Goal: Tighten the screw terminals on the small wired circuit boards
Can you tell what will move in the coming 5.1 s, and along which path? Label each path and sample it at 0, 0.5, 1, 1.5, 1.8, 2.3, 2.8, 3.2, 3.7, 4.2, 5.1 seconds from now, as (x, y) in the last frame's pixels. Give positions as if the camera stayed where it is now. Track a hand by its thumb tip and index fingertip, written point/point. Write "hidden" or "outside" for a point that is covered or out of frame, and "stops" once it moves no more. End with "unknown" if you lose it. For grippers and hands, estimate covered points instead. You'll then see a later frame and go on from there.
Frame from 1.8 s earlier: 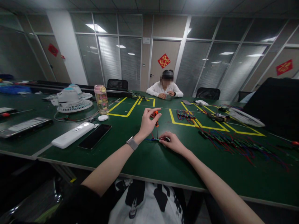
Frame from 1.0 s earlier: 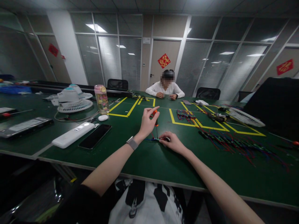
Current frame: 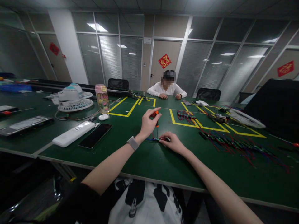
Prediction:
left hand: (161, 114)/(161, 108) (161, 115)/(161, 110) (158, 113)/(161, 108) (156, 112)/(161, 107) (161, 115)/(160, 110) (160, 114)/(162, 108) (158, 113)/(163, 108) (160, 114)/(164, 108) (155, 111)/(159, 107) (159, 113)/(163, 108) (163, 116)/(168, 111)

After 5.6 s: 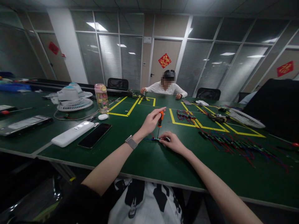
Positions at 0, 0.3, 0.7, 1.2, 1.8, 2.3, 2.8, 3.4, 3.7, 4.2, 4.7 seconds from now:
left hand: (162, 114)/(167, 108) (162, 115)/(163, 110) (161, 114)/(161, 110) (159, 113)/(160, 109) (160, 114)/(162, 108) (158, 113)/(161, 108) (160, 113)/(163, 107) (161, 114)/(164, 109) stops

